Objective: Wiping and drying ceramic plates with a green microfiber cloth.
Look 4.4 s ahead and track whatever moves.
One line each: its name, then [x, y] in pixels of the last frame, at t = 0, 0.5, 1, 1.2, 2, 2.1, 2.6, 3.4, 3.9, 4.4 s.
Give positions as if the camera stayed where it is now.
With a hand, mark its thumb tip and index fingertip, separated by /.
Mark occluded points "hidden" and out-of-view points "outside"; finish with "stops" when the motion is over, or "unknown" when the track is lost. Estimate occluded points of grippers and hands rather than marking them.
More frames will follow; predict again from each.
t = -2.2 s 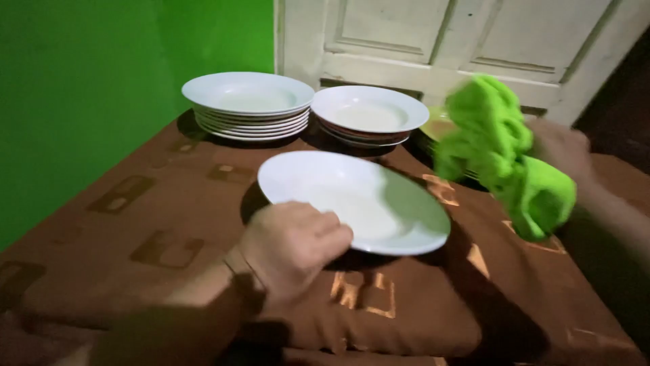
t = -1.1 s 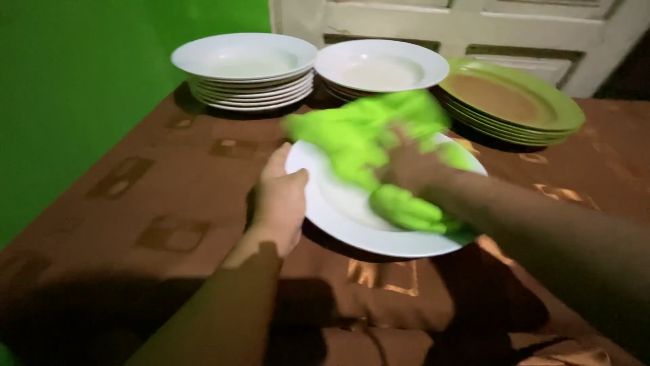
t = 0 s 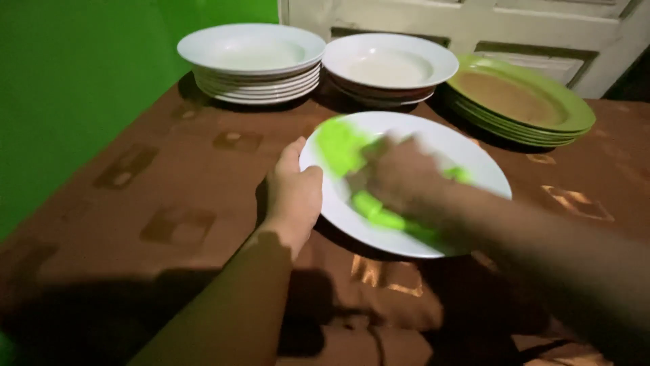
green microfiber cloth: [378, 183] [425, 134] [393, 198] [391, 182] [366, 201] [380, 215] [393, 209] [403, 189] [439, 168] [457, 180]
left hand: [311, 176]/[302, 142] [312, 174]/[303, 142] [305, 163]/[309, 142] [305, 166]/[306, 141] [305, 166]/[308, 140] [305, 166]/[307, 140] [305, 168]/[305, 141] [315, 170]/[315, 142] [313, 171]/[308, 143] [312, 170]/[308, 141]
right hand: [363, 173]/[373, 144] [420, 112]/[425, 109] [400, 192]/[378, 182] [399, 170]/[394, 153] [363, 145]/[362, 150] [351, 188]/[350, 161] [366, 207]/[356, 161] [363, 169]/[380, 136] [400, 153]/[407, 112] [405, 159]/[413, 128]

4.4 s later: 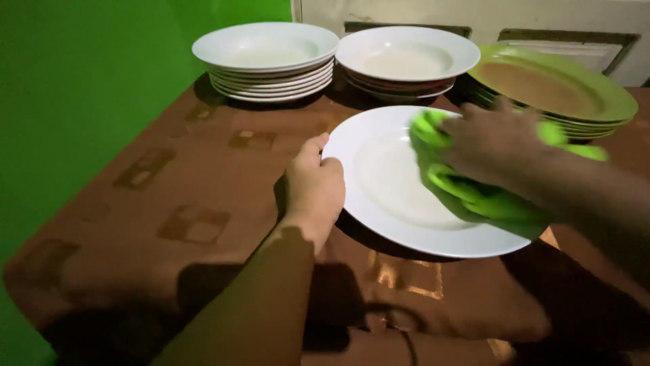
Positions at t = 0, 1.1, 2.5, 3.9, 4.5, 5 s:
green microfiber cloth: [482, 178] [444, 190] [448, 238] [394, 184] [456, 219] [489, 183]
right hand: [425, 156]/[434, 124] [410, 159]/[424, 148] [406, 209]/[401, 176] [375, 147]/[390, 136] [413, 193]/[414, 158] [442, 178]/[438, 140]

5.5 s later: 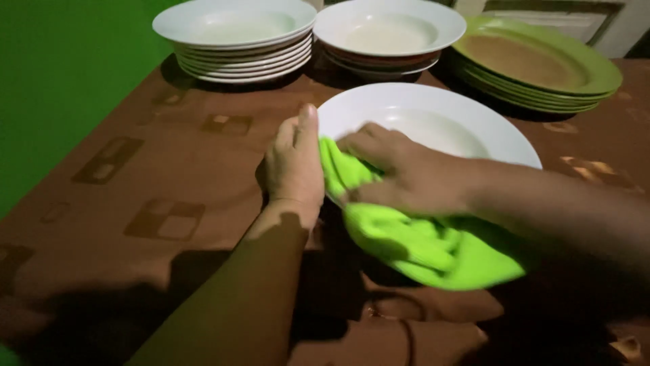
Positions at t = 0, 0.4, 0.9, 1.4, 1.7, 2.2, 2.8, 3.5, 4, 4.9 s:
green microfiber cloth: [421, 229] [549, 170] [449, 152] [413, 229] [433, 150] [399, 192] [518, 201] [466, 139] [451, 216] [393, 172]
left hand: [310, 109]/[310, 119] [316, 147]/[308, 119] [319, 144]/[310, 119] [313, 138]/[312, 121] [318, 140]/[314, 119] [318, 121]/[314, 120] [321, 133]/[313, 118] [322, 135]/[314, 120] [332, 120]/[319, 121] [319, 132]/[321, 121]
right hand: [344, 187]/[338, 148] [514, 183]/[464, 163] [399, 147]/[390, 100] [359, 184]/[355, 148] [381, 109]/[394, 78] [344, 142]/[346, 120] [435, 167]/[426, 147] [415, 93]/[446, 59] [399, 187]/[379, 155] [361, 147]/[355, 124]

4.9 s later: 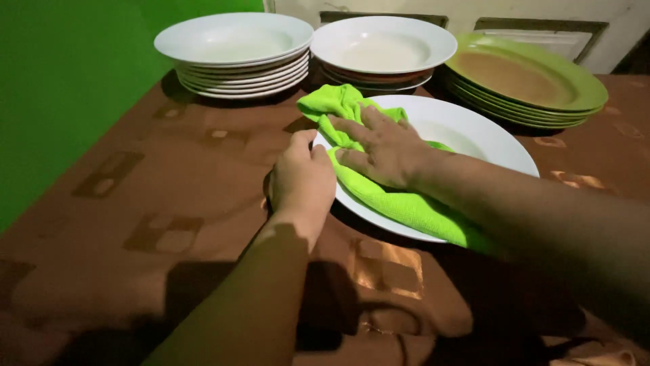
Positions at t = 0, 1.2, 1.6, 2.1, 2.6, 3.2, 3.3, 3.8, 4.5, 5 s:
green microfiber cloth: [391, 183] [468, 205] [481, 227] [408, 212] [434, 167] [445, 234] [499, 249] [445, 236] [448, 235] [411, 190]
left hand: [318, 144]/[320, 133] [316, 148]/[321, 133] [315, 149]/[319, 133] [311, 115]/[316, 137] [328, 140]/[323, 133] [322, 144]/[322, 134] [322, 146]/[323, 136] [318, 145]/[321, 136] [313, 124]/[316, 135] [323, 150]/[321, 140]
right hand: [360, 159]/[353, 136] [416, 189]/[400, 159] [434, 201]/[414, 170] [342, 163]/[337, 131] [381, 133]/[383, 96] [378, 186]/[372, 156] [416, 198]/[400, 171] [396, 199]/[377, 162] [420, 207]/[377, 177] [407, 190]/[379, 155]

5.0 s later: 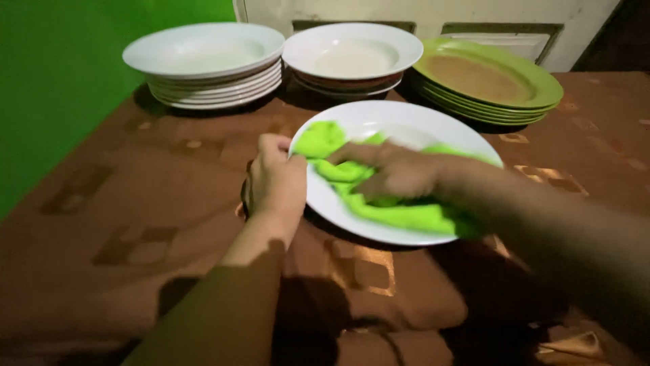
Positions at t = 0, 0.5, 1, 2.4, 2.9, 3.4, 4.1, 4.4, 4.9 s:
green microfiber cloth: [386, 193] [380, 174] [431, 239] [446, 175] [390, 176] [398, 237] [395, 220] [461, 183] [405, 242]
left hand: [298, 159]/[297, 149] [303, 164]/[288, 147] [301, 162]/[284, 135] [288, 155]/[287, 137] [307, 147]/[296, 140] [297, 154]/[295, 136] [300, 152]/[296, 138] [296, 154]/[292, 136] [291, 127]/[299, 155]
right hand: [382, 193]/[354, 161] [367, 170]/[357, 149] [384, 210]/[383, 173] [406, 163]/[399, 123] [356, 159]/[347, 122] [335, 193]/[339, 166] [358, 195]/[344, 164] [408, 161]/[414, 126] [379, 236]/[338, 183]

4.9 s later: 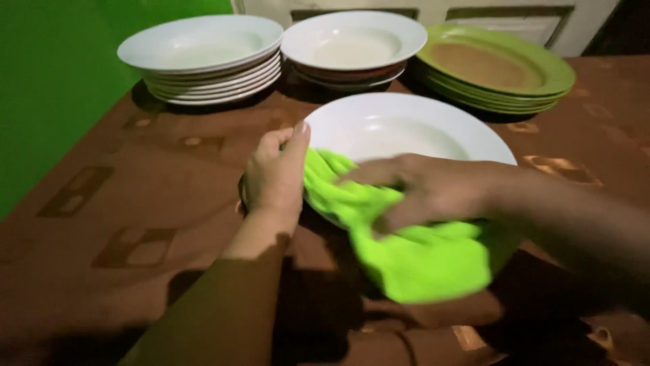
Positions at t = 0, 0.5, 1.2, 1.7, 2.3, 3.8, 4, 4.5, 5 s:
white ceramic plate: [408, 165] [408, 169] [411, 165] [406, 167] [409, 166] [401, 185] [391, 186] stops
green microfiber cloth: [411, 236] [415, 176] [386, 170] [474, 211] [382, 209] [319, 229] [411, 201] [298, 251] [411, 274]
left hand: [290, 119]/[300, 148] [303, 143]/[300, 131] [299, 136]/[300, 130] [296, 145]/[294, 133] [304, 128]/[300, 136] [345, 210]/[361, 173] [417, 189]/[423, 140] [343, 238]/[346, 191] [465, 261]/[446, 191]
right hand: [384, 231]/[341, 176] [390, 178]/[378, 157] [350, 156]/[344, 108] [428, 186]/[433, 163] [317, 173]/[322, 124] [466, 135]/[465, 120] [473, 151]/[465, 127] [467, 137]/[463, 123] [478, 128]/[467, 122]

